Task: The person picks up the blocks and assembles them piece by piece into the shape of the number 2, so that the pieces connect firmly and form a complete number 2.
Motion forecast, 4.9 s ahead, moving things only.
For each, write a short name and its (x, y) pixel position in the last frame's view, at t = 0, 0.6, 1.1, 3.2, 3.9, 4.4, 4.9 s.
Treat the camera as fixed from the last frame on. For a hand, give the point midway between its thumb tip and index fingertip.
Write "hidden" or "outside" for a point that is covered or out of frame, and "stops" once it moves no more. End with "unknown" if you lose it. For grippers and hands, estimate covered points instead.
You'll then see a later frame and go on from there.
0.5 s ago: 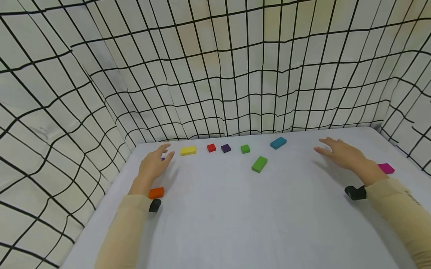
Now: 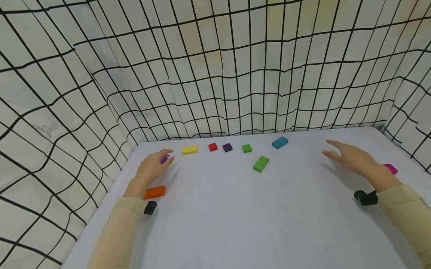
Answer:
long orange block: (153, 193) (153, 193) (153, 193) (152, 194) (156, 191) (162, 185) (167, 183)
magenta block: (390, 169) (390, 169) (390, 169) hidden (375, 167) (368, 166) (363, 166)
left hand: (165, 155) (164, 163) (157, 168) (151, 193) (155, 190) (161, 184) (164, 182)
right hand: (316, 147) (327, 154) (342, 158) unknown

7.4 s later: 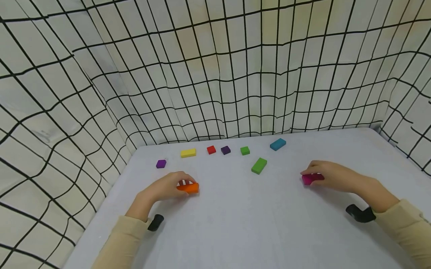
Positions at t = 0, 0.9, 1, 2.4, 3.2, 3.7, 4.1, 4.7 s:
long orange block: (187, 189) (195, 191) (196, 191) (211, 197) (220, 198) (226, 202) (229, 201) (233, 202)
magenta block: (312, 179) (300, 187) (299, 188) (282, 193) (276, 198) (267, 199) (265, 200) (260, 201)
left hand: (184, 189) (192, 191) (193, 191) (208, 197) (216, 199) (222, 202) (226, 203) (229, 202)
right hand: (296, 181) (284, 190) (283, 190) (267, 195) (260, 200) (252, 202) (250, 203) (248, 204)

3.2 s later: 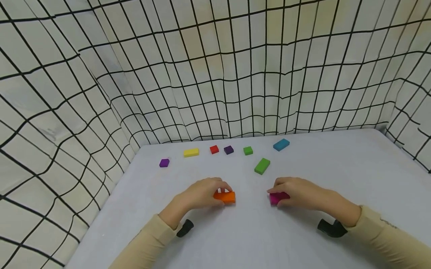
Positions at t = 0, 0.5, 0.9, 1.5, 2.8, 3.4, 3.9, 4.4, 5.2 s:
long orange block: (223, 198) (229, 201) (231, 201) (235, 202) stops
magenta block: (279, 198) (270, 200) (268, 200) (263, 201) stops
left hand: (219, 198) (225, 202) (228, 202) (232, 202) (234, 203) (234, 203) (234, 203) (228, 190) (231, 168)
right hand: (263, 200) (255, 202) (253, 203) (251, 204) (247, 207) (247, 207) (245, 207) (244, 205) (244, 201)

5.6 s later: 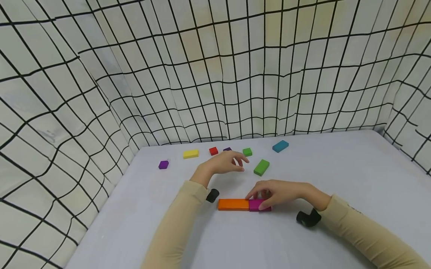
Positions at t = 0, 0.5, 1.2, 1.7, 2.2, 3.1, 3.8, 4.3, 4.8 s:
long green block: (261, 167) (261, 167) (261, 167) (261, 167) (261, 168) (247, 162) (238, 165) (233, 170) (232, 177)
left hand: (237, 166) (245, 164) (251, 164) (252, 166) (251, 167) (237, 162) (229, 165) (224, 169) (224, 176)

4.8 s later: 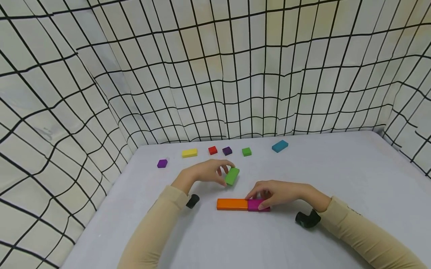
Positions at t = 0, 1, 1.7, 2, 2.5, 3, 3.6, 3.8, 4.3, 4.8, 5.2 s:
long green block: (232, 176) (229, 184) (228, 186) stops
left hand: (223, 176) (219, 183) (219, 186) stops

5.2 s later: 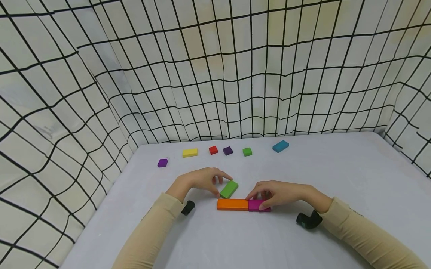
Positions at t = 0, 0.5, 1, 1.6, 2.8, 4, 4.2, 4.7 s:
right hand: (245, 204) (245, 204) (246, 202) (251, 181) (270, 144) stops

